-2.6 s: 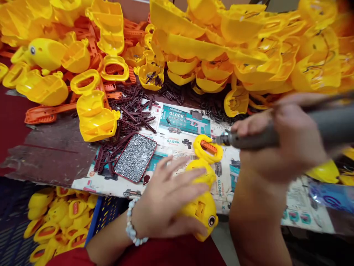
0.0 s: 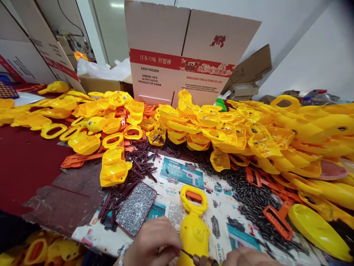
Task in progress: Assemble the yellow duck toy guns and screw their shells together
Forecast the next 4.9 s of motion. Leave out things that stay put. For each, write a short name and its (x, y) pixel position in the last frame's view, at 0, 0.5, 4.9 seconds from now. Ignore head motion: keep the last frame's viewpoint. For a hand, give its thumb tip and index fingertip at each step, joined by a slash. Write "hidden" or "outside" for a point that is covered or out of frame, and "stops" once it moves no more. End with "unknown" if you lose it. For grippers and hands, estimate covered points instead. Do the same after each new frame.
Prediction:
gray electric screwdriver: (293, 220) (261, 235) hidden
assembled yellow duck toy gun: (194, 229) (196, 252) (194, 199)
left hand: (183, 250)/(183, 255) (187, 264)/(184, 232) (191, 244)/(191, 237)

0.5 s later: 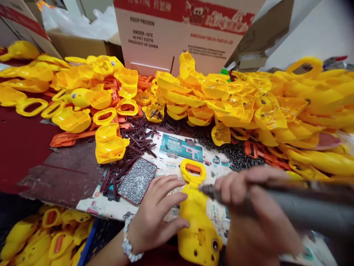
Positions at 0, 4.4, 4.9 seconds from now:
assembled yellow duck toy gun: (195, 214) (192, 172) (193, 186)
left hand: (191, 227)/(188, 201) (190, 208)/(191, 203) unknown

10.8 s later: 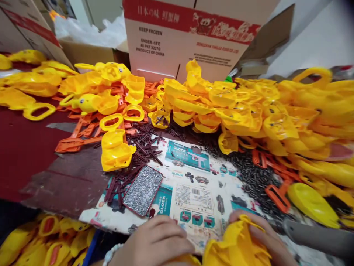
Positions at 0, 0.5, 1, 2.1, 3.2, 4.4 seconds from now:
yellow duck half shell with loop handle: (227, 251) (205, 230) (187, 206) (189, 214) (189, 211) (191, 215)
dark brown plastic stick: hidden hidden (157, 152) hidden (193, 177) (189, 179)
left hand: outside/(188, 265) outside/(198, 265) (207, 253)/(201, 213) (211, 249)/(205, 214) (208, 240)/(204, 214) (213, 248)/(206, 214)

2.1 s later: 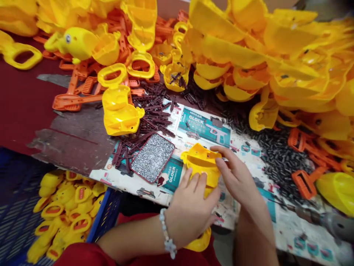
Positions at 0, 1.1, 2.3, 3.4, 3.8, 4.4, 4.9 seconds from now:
yellow duck half shell with loop handle: (200, 185) (198, 181) (200, 185) (201, 184) (203, 182) (205, 180) (204, 178)
dark brown plastic stick: hidden (211, 149) (204, 151) stops
dark brown plastic stick: hidden hidden hidden (236, 125) (262, 148) (225, 153) (222, 152)
left hand: (221, 217)/(220, 187) (218, 209)/(218, 186) (221, 215)/(221, 186) (220, 212)/(220, 186) (221, 209)/(221, 187) (221, 208)/(222, 186) (222, 207)/(221, 187)
right hand: (216, 156)/(210, 149) (207, 151)/(205, 145) (194, 150)/(200, 152) (222, 136)/(229, 123) (250, 145)/(243, 142) (229, 155)/(227, 154) (224, 154)/(219, 156)

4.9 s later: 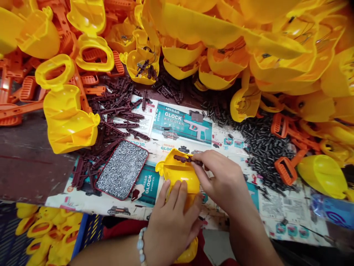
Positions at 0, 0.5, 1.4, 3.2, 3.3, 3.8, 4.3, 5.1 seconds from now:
yellow duck half shell with loop handle: (180, 188) (181, 193) (186, 213) (186, 213) (186, 213) (183, 209) (187, 206) (193, 200)
yellow duck half shell with loop handle: (67, 117) (67, 117) (67, 118) (56, 128) stops
orange trigger lever: hidden hidden hidden (212, 256) (211, 251) (207, 234) (203, 218) (202, 213)
left hand: (202, 216)/(200, 194) (203, 219)/(201, 196) (83, 148)/(76, 131) outside outside (174, 181)/(186, 163) (168, 178)/(188, 154) (191, 170)/(188, 156)
right hand: (198, 161)/(193, 164) (195, 171)/(192, 151) (210, 174)/(206, 147) outside/(191, 202) outside/(192, 215) (210, 248)/(203, 224) (204, 223)/(194, 198) (208, 221)/(201, 210)

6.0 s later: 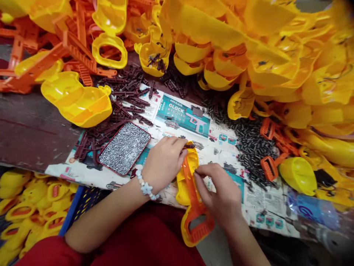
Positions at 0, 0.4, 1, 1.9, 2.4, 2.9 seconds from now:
yellow duck half shell with loop handle: (187, 186) (185, 186) (184, 184) (181, 193) (272, 190) hidden
dark brown plastic stick: hidden hidden (174, 160) (176, 172) hidden hidden
dark brown plastic stick: (190, 146) (190, 147) (185, 154) (192, 172) (318, 203) hidden
orange trigger lever: (192, 194) (192, 196) (191, 193) (182, 200) (249, 192) outside
small metal spring: (195, 173) (186, 171) hidden hidden hidden hidden
left hand: (184, 150)/(187, 144) (184, 151)/(186, 145) (171, 164)/(175, 155) (168, 166)/(184, 158) (149, 162)/(152, 139) (158, 158)/(149, 132)
right hand: (203, 171)/(199, 172) (192, 171)/(188, 175) (186, 163)/(185, 164) (185, 165)/(187, 148) unknown

